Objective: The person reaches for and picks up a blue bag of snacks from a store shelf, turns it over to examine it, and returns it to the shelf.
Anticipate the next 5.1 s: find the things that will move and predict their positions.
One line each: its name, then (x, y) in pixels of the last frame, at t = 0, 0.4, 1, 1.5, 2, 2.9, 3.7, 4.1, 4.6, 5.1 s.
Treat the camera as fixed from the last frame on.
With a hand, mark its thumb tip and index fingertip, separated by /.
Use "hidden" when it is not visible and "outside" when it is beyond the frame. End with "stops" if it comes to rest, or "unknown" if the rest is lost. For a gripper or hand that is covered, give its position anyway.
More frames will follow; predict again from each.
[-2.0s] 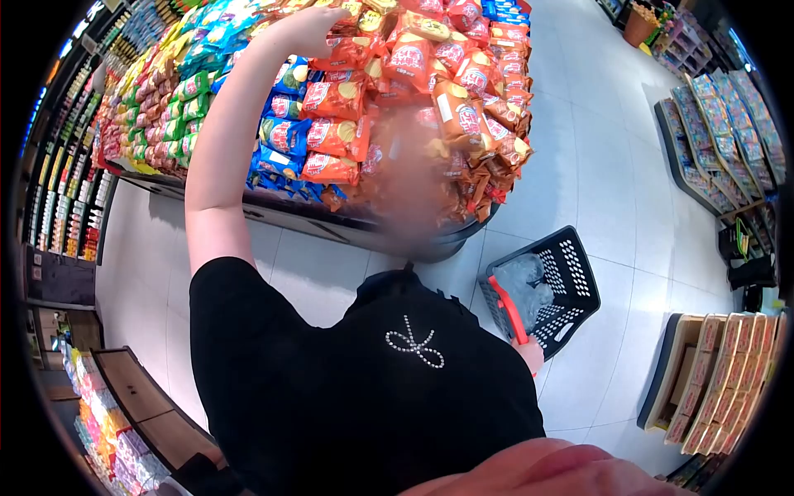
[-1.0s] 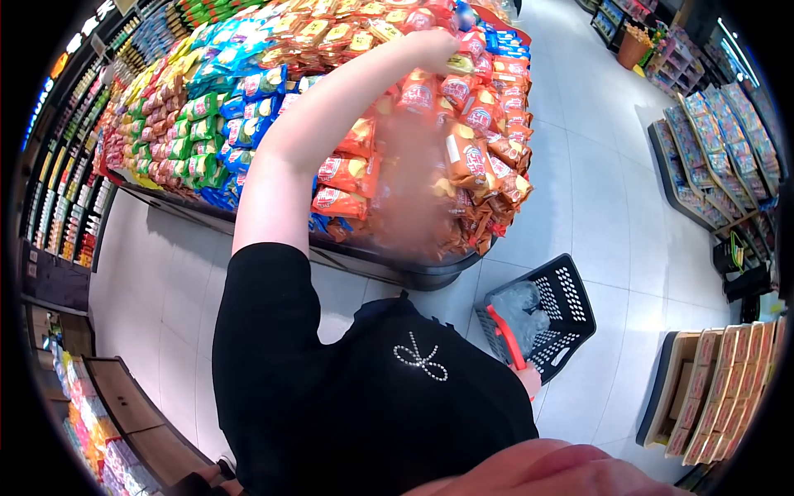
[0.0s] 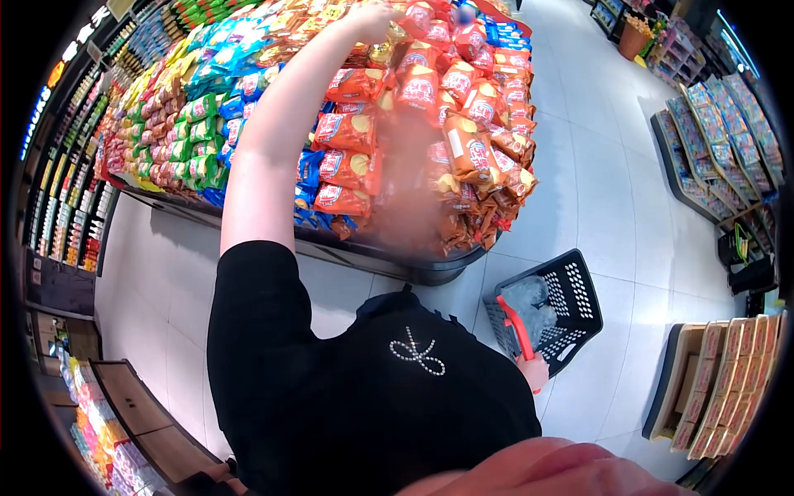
black shopping basket with red handle: (548, 312) (549, 312) (549, 312) (549, 313) (554, 313) (563, 318) (564, 313) (565, 311) (559, 310) (549, 308)
left hand: (385, 34)/(399, 10) (390, 41)/(414, 25) outside (374, 30)/(374, 19) (386, 38)/(388, 21) (354, 332)/(358, 328) (356, 346)/(367, 335) (358, 342)/(372, 335) (368, 344)/(380, 335) (360, 350)/(365, 352)

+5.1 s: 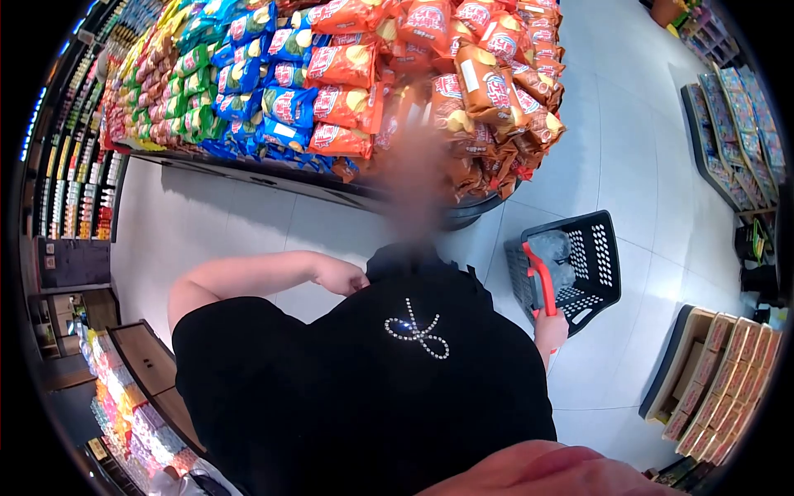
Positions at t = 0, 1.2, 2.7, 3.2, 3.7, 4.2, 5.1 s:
brown chip bag: (484, 84) (453, 87) (513, 121) (516, 126) hidden hidden (486, 116)
left hand: (360, 304)/(366, 306) (449, 62)/(487, 55) (502, 100)/(537, 109) (482, 113)/(521, 116) (546, 163)/(571, 153) (547, 168)/(561, 135) (354, 198)/(357, 183)

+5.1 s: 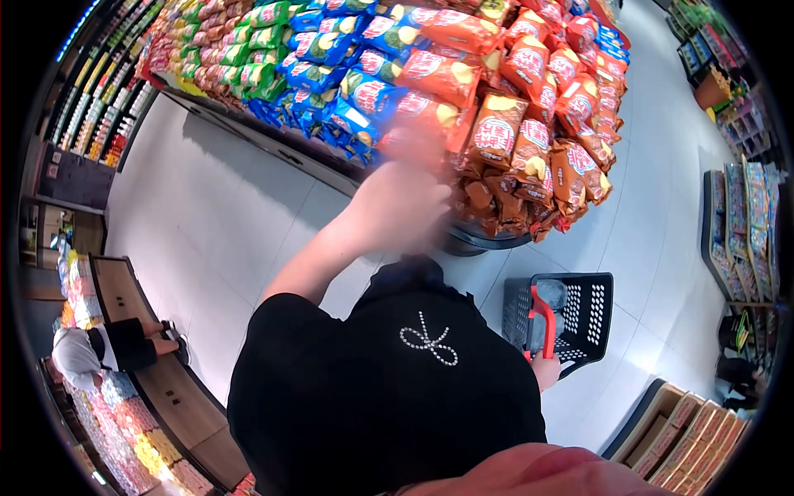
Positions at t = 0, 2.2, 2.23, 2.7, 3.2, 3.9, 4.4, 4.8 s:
black shopping basket with red handle: (561, 320) hidden hidden hidden (379, 260) (355, 239) (361, 230) (354, 223)
left hand: (429, 211)/(437, 198) (285, 105)/(283, 86) (285, 110)/(285, 92) (266, 118)/(266, 102) (212, 126)/(213, 115) (218, 102)/(213, 93) (247, 83)/(237, 62) (239, 68)/(234, 54)

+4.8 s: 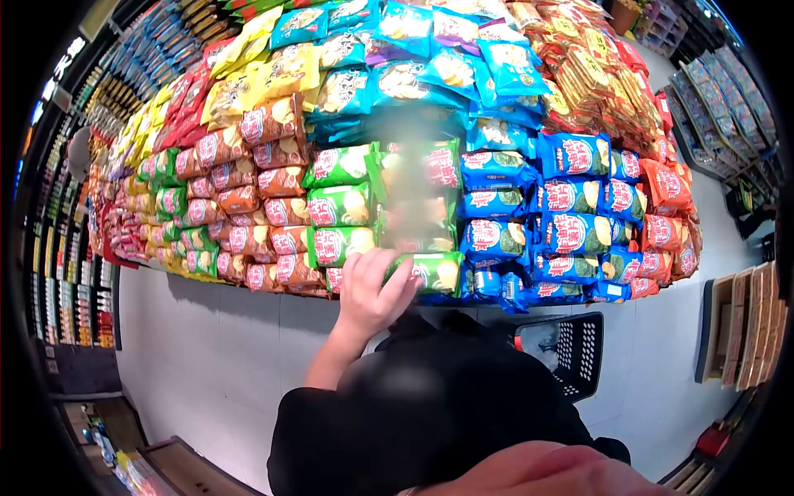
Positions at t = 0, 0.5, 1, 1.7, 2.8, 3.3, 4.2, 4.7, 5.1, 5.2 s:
black shopping basket with red handle: (564, 352) (533, 352) stops
light blue snack bag: (457, 72) (457, 72) (457, 72) (380, 3) (328, 40) stops
light blue snack bag: (512, 69) (512, 69) (512, 69) (512, 69) (512, 69) (512, 69) (512, 69) (512, 69) (442, 70) (426, 63)
left hand: (414, 279)/(409, 262) (361, 263)/(364, 232) (341, 272)/(345, 246) (338, 271)/(342, 245) (354, 267)/(351, 242) unknown
right hand: (527, 385)/(532, 392) (500, 401)/(518, 402) (379, 75)/(392, 53) (385, 8)/(388, 4) (374, 39)/(379, 12) unknown

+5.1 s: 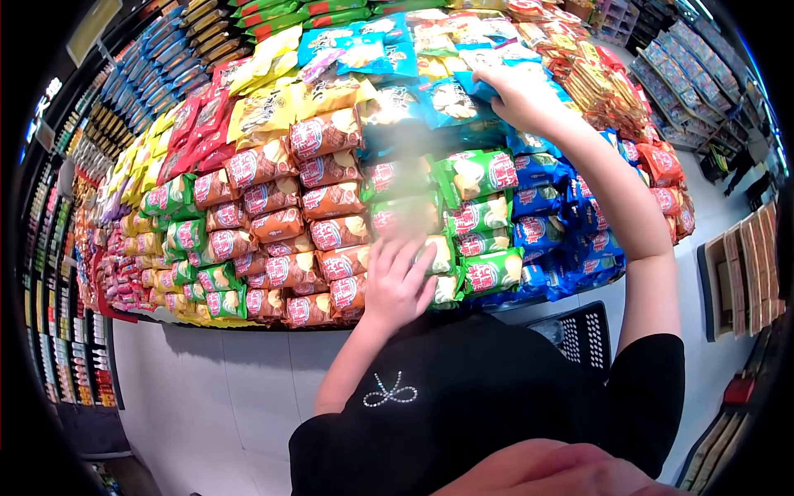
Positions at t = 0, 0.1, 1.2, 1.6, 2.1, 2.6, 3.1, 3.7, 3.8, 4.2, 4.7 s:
light blue snack bag: (486, 84) (477, 78) (445, 84) stops
light blue snack bag: hidden hidden hidden (525, 81) (525, 81) (525, 81) (525, 81) (525, 81) (524, 91) (523, 92) (486, 45)
right hand: (499, 101)/(478, 83) (493, 89)/(473, 71) (450, 63)/(466, 45) (449, 9)/outside (529, 83)/(532, 51) (531, 86)/(533, 48) outside (542, 102)/(527, 69) (553, 120)/(528, 78) (548, 99)/(533, 72) (484, 36)/(475, 20)

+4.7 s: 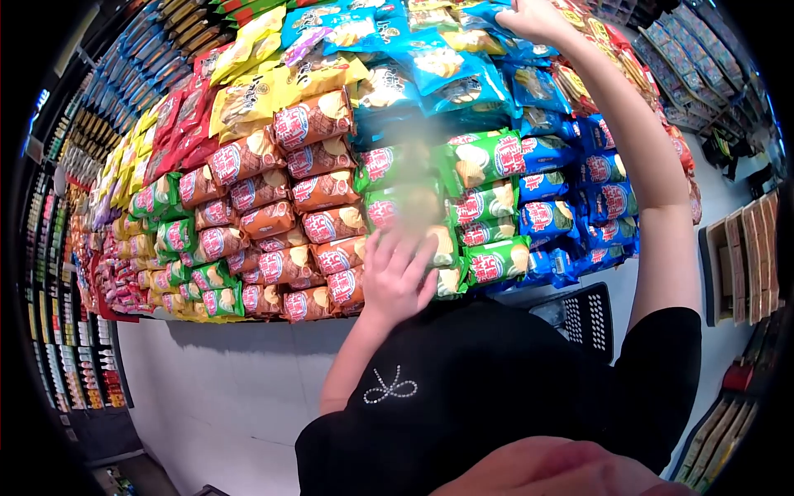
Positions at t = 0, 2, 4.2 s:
light blue snack bag: (494, 17) (490, 28) (651, 29)
right hand: (488, 9)/outside (498, 42)/(499, 40) (646, 55)/(642, 34)

